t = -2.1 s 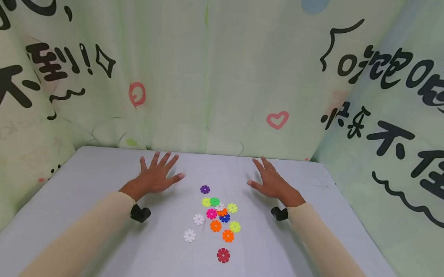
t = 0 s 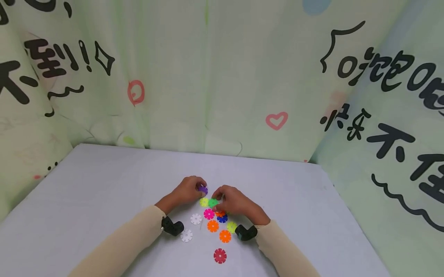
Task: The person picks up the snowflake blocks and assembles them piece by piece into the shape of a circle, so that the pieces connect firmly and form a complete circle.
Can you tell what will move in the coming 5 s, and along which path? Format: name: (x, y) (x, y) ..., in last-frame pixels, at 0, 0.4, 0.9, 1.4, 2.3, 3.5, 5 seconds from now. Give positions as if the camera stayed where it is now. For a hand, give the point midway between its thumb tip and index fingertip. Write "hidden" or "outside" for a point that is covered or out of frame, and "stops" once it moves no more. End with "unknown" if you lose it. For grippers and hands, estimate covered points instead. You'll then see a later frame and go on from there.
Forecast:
purple snowflake block: (203, 190) (204, 194) (205, 194) (205, 198) (205, 200) (204, 201) (202, 209)
green snowflake block: (213, 203) (214, 201) (218, 195) (215, 198) (214, 198) (210, 196) (209, 197)
left hand: (212, 189) (211, 191) (212, 190) (212, 193) (214, 194) (216, 193) (216, 198)
right hand: (220, 202) (220, 200) (224, 194) (223, 196) (223, 197) (220, 192) (228, 201)

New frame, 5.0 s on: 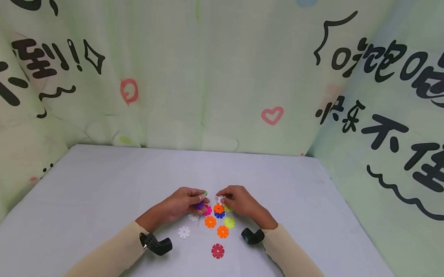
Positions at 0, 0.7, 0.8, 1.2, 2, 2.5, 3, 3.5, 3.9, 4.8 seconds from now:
purple snowflake block: (199, 205) (203, 207) (203, 207) (204, 207) (204, 205) (204, 205) (199, 207) (188, 205) (188, 207) (187, 209)
green snowflake block: (205, 194) (209, 197) (210, 197) (210, 196) (210, 194) (208, 195) (206, 196) (193, 198) (192, 200) (192, 202)
white snowflake block: (221, 200) (219, 189) (219, 189) (216, 188) (213, 189) (211, 189) (209, 192) (199, 191) (198, 193) (198, 196)
right hand: (225, 197) (226, 186) (226, 186) (224, 184) (221, 185) (220, 187) (220, 187) (226, 195) (227, 199) (226, 205)

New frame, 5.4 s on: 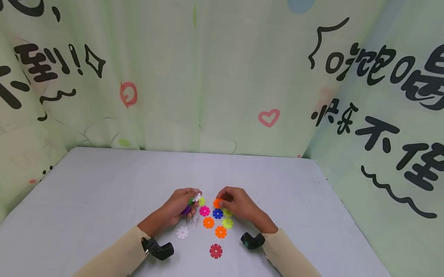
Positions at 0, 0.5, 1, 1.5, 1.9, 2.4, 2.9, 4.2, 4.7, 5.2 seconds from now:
purple snowflake block: (186, 210) (187, 209) (189, 210) (189, 210) (188, 207) (189, 206) (185, 206) (187, 218) stops
orange snowflake block: (218, 203) (216, 199) (211, 198) (208, 194) (206, 194) (203, 193) (202, 191) (195, 195) stops
right hand: (224, 199) (222, 196) (218, 193) (216, 190) (216, 193) (213, 192) (216, 192) (231, 207) (232, 209) (232, 203)

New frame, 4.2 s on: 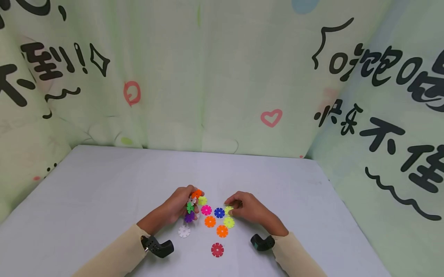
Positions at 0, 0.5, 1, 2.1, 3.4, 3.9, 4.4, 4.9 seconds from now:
yellow snowflake block: (229, 210) (229, 210) (230, 208) (219, 192) (209, 188) (206, 189) stops
right hand: (233, 207) (234, 208) (235, 203) (225, 188) (217, 183) (213, 185) stops

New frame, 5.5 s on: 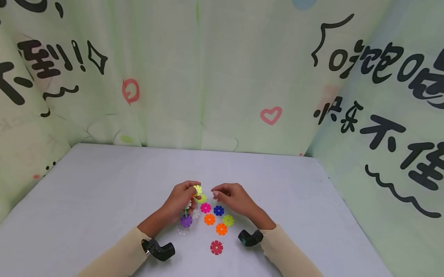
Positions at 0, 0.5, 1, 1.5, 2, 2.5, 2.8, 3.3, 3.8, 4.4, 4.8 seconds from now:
blue snowflake block: (219, 210) (219, 210) (218, 208) (218, 208) (219, 206) (213, 197) (211, 193) (208, 192) (204, 192) (203, 190) (197, 186)
right hand: (219, 192) (225, 203) (222, 207) (221, 207) (223, 203) (219, 194) (217, 190) (216, 190) (213, 192) (214, 190) (212, 201)

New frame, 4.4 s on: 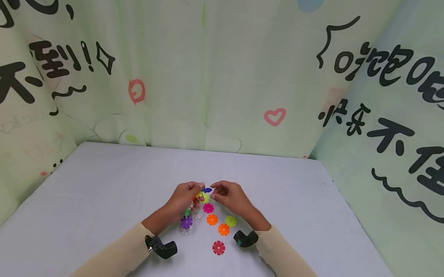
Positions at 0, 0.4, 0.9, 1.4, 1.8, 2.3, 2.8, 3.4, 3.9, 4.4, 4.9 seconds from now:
purple snowflake block: (186, 222) (197, 224) (197, 226) (195, 231) (195, 231) (196, 232) (198, 233) (197, 232) (198, 227) (195, 218) (195, 223)
green snowflake block: (187, 213) (193, 216) (192, 218) (190, 223) (192, 224) (193, 224) (194, 224) (193, 223) (194, 219) (189, 213) (190, 217)
white snowflake block: (191, 207) (190, 208) (187, 212) (186, 216) (187, 217) (189, 216) (191, 217) (190, 215) (189, 212) (184, 208) (183, 212)
orange snowflake block: (196, 201) (192, 201) (190, 204) (188, 207) (189, 207) (191, 208) (193, 208) (193, 208) (188, 204) (183, 200) (184, 204)
yellow snowflake block: (201, 196) (194, 194) (194, 197) (192, 201) (193, 200) (196, 201) (198, 201) (197, 201) (195, 198) (186, 193) (187, 197)
blue snowflake block: (207, 190) (200, 187) (199, 191) (198, 195) (200, 193) (203, 194) (205, 193) hidden hidden (189, 186) (190, 190)
pink snowflake block: (208, 208) (208, 208) (208, 209) (209, 209) (211, 203) (212, 193) (212, 189) (208, 190) (206, 187) (195, 180) (196, 184)
left hand: (210, 185) (204, 182) (209, 184) (209, 188) (209, 189) (212, 191) (213, 190) (213, 191) (210, 186) (200, 180) (201, 183)
right hand: (217, 191) (215, 202) (213, 207) (216, 203) (217, 198) (219, 188) (219, 184) (216, 186) (216, 182) (213, 192) (209, 198)

